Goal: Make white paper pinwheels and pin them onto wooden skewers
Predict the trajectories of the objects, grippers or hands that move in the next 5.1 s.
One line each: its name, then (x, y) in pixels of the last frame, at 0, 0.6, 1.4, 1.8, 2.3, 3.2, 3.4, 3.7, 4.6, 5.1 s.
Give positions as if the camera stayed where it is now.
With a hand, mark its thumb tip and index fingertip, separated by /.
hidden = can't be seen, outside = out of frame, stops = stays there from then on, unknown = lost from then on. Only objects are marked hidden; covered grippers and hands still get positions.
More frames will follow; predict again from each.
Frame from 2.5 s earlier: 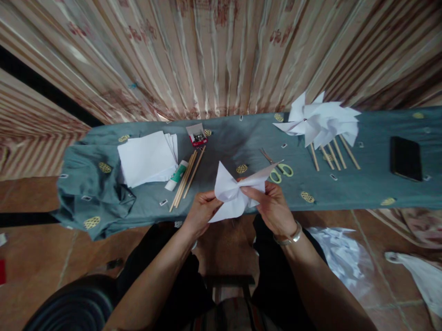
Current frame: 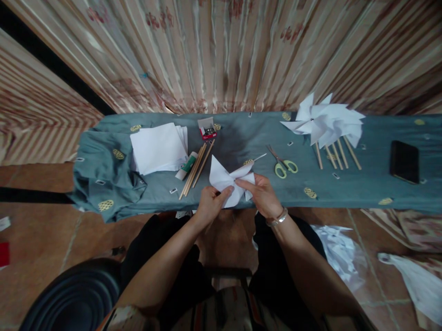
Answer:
white paper pinwheel: (233, 181) (238, 181) (240, 180) (241, 182) (243, 200) (245, 201) (245, 201) (246, 202) (238, 182) (236, 183)
wooden skewer: hidden hidden hidden (240, 170) (241, 184) (245, 187) (245, 187) (246, 187) (225, 220) (225, 221)
left hand: (234, 189)/(232, 194) (236, 193)/(234, 201) (223, 184)/(227, 199) (230, 192)/(230, 193) (240, 197)/(238, 193) (239, 196)/(238, 199) (240, 197)/(239, 199) (240, 196)/(238, 198) (239, 200)/(237, 196) (233, 204)/(232, 205)
right hand: (235, 181)/(235, 179) (241, 181)/(240, 178) (244, 182)/(243, 177) (246, 185)/(247, 185) (264, 199)/(254, 191) (264, 201)/(256, 189) (263, 200)/(257, 188) (259, 202)/(255, 190) (239, 183)/(240, 180) (238, 185)/(238, 180)

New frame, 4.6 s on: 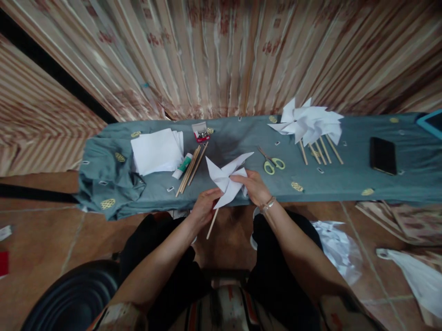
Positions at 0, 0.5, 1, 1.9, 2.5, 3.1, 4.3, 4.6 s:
white paper pinwheel: (229, 177) (226, 179) (222, 180) (222, 182) (224, 183) (223, 182) (236, 169) (236, 170)
wooden skewer: (217, 211) (218, 215) (218, 215) (218, 215) (220, 214) (222, 212) (208, 177) (214, 166)
left hand: (229, 193)/(228, 190) (224, 197)/(224, 199) (225, 217)/(224, 210) (225, 214)/(225, 209) (225, 214)/(226, 209) (226, 212)/(228, 207) (211, 181)/(207, 171) (216, 172)/(216, 172)
right hand: (229, 178)/(231, 176) (228, 179)/(229, 176) (225, 179)/(226, 176) (234, 176)/(234, 166) (243, 179)/(234, 176) (236, 184)/(234, 181) (255, 165)/(255, 162) (255, 168)/(254, 164)

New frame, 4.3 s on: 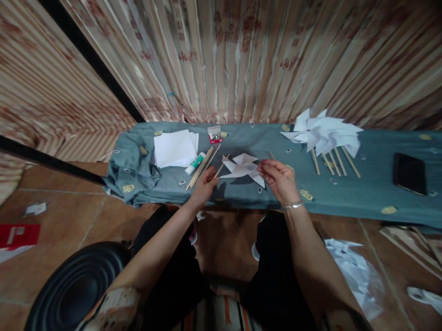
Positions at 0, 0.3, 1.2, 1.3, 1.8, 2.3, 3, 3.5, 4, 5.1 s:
white paper pinwheel: (244, 168) (244, 169) (245, 168) (246, 169) (246, 170) (245, 171) (234, 166) (232, 162) (233, 162) (235, 167)
wooden skewer: (217, 173) (223, 163) (220, 170) stops
small metal thumbtack: hidden hidden (252, 173) (252, 173) (252, 173) (252, 174) (265, 175) (256, 179) hidden hidden
left hand: (220, 178)/(216, 168) (225, 170)/(225, 170) (248, 173)/(246, 171) (248, 174)/(246, 172) (249, 176)/(248, 173) (248, 177)/(247, 174) (234, 167)/(233, 164) (227, 163)/(228, 158) (228, 163)/(229, 159) (232, 167)/(234, 163)
right hand: (262, 165)/(263, 163) (262, 167)/(262, 164) (254, 175)/(255, 173) (254, 175)/(255, 173) (253, 175)/(255, 173) (252, 176)/(253, 175) (266, 175)/(265, 174) (256, 181)/(256, 178) stops

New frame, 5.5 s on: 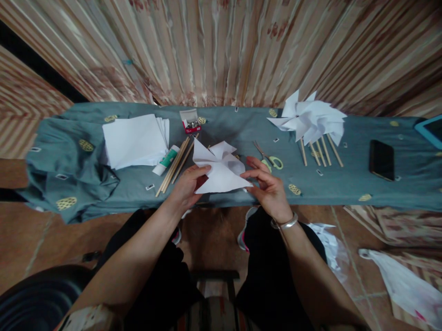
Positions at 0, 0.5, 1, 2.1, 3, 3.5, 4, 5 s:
white paper pinwheel: (219, 168) (220, 170) (226, 172) (228, 175) (228, 176) (224, 179) stops
small metal thumbtack: hidden hidden (237, 178) (234, 182) (234, 183) (230, 185) stops
left hand: (215, 168)/(216, 164) (216, 170)/(218, 165) (225, 176)/(223, 171) (227, 181)/(224, 180) (227, 183)/(225, 180) (230, 188)/(227, 179) stops
right hand: (244, 187)/(241, 178) (241, 188)/(239, 181) (241, 183)/(237, 180) (235, 184)/(236, 185) (234, 185)/(234, 185) (232, 187)/(232, 187) (229, 188)/(230, 188) (227, 188)/(229, 189)

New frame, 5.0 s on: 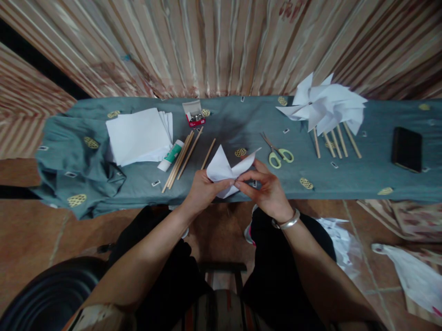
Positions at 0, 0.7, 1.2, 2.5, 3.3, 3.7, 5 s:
white paper pinwheel: (230, 175) (228, 173) (227, 169) (229, 174) (228, 192) (245, 177) (246, 176)
wooden skewer: (206, 159) (206, 159) (206, 159) (206, 159) (210, 150) (243, 156) hidden
small metal thumbtack: (235, 181) (234, 178) (228, 170) (232, 175) hidden hidden hidden
left hand: (237, 182)/(233, 174) (235, 178)/(230, 171) (232, 173)/(228, 166) (230, 183)/(227, 174) (211, 153)/(214, 145) (245, 159)/(241, 157) (250, 173)/(245, 171)
right hand: (235, 183)/(236, 184) (234, 180)/(235, 182) (241, 172)/(242, 163) (233, 174)/(236, 174) (234, 192)/(230, 187) (254, 178)/(249, 175) (259, 174)/(255, 172)

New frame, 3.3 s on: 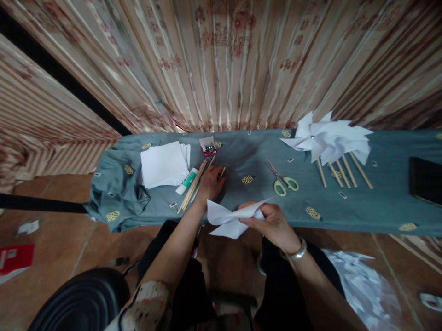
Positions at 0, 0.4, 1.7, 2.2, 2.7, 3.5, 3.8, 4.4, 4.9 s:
white paper pinwheel: (235, 218) (250, 206) (251, 205) (249, 199) (241, 201) (236, 202) (239, 201) (232, 199) (232, 199)
wooden skewer: (221, 176) (248, 186) hidden (228, 220) (225, 229) (221, 229) (213, 238) (207, 239) (209, 240)
left hand: (222, 179)/(225, 172) (250, 189)/(247, 186) (254, 204)/(250, 200) (250, 203)/(248, 199) (245, 207)/(242, 202) (239, 207)/(236, 203) (240, 209)/(239, 204) (235, 208)/(234, 206) (234, 207)/(233, 208)
right hand: (240, 219)/(237, 213) (257, 208)/(253, 205) (261, 204)/(258, 202) (253, 198)/(253, 192) (244, 199)/(246, 195) (238, 200)/(241, 197) (241, 198)/(244, 194) (234, 199)/(238, 196) (233, 201)/(238, 198)

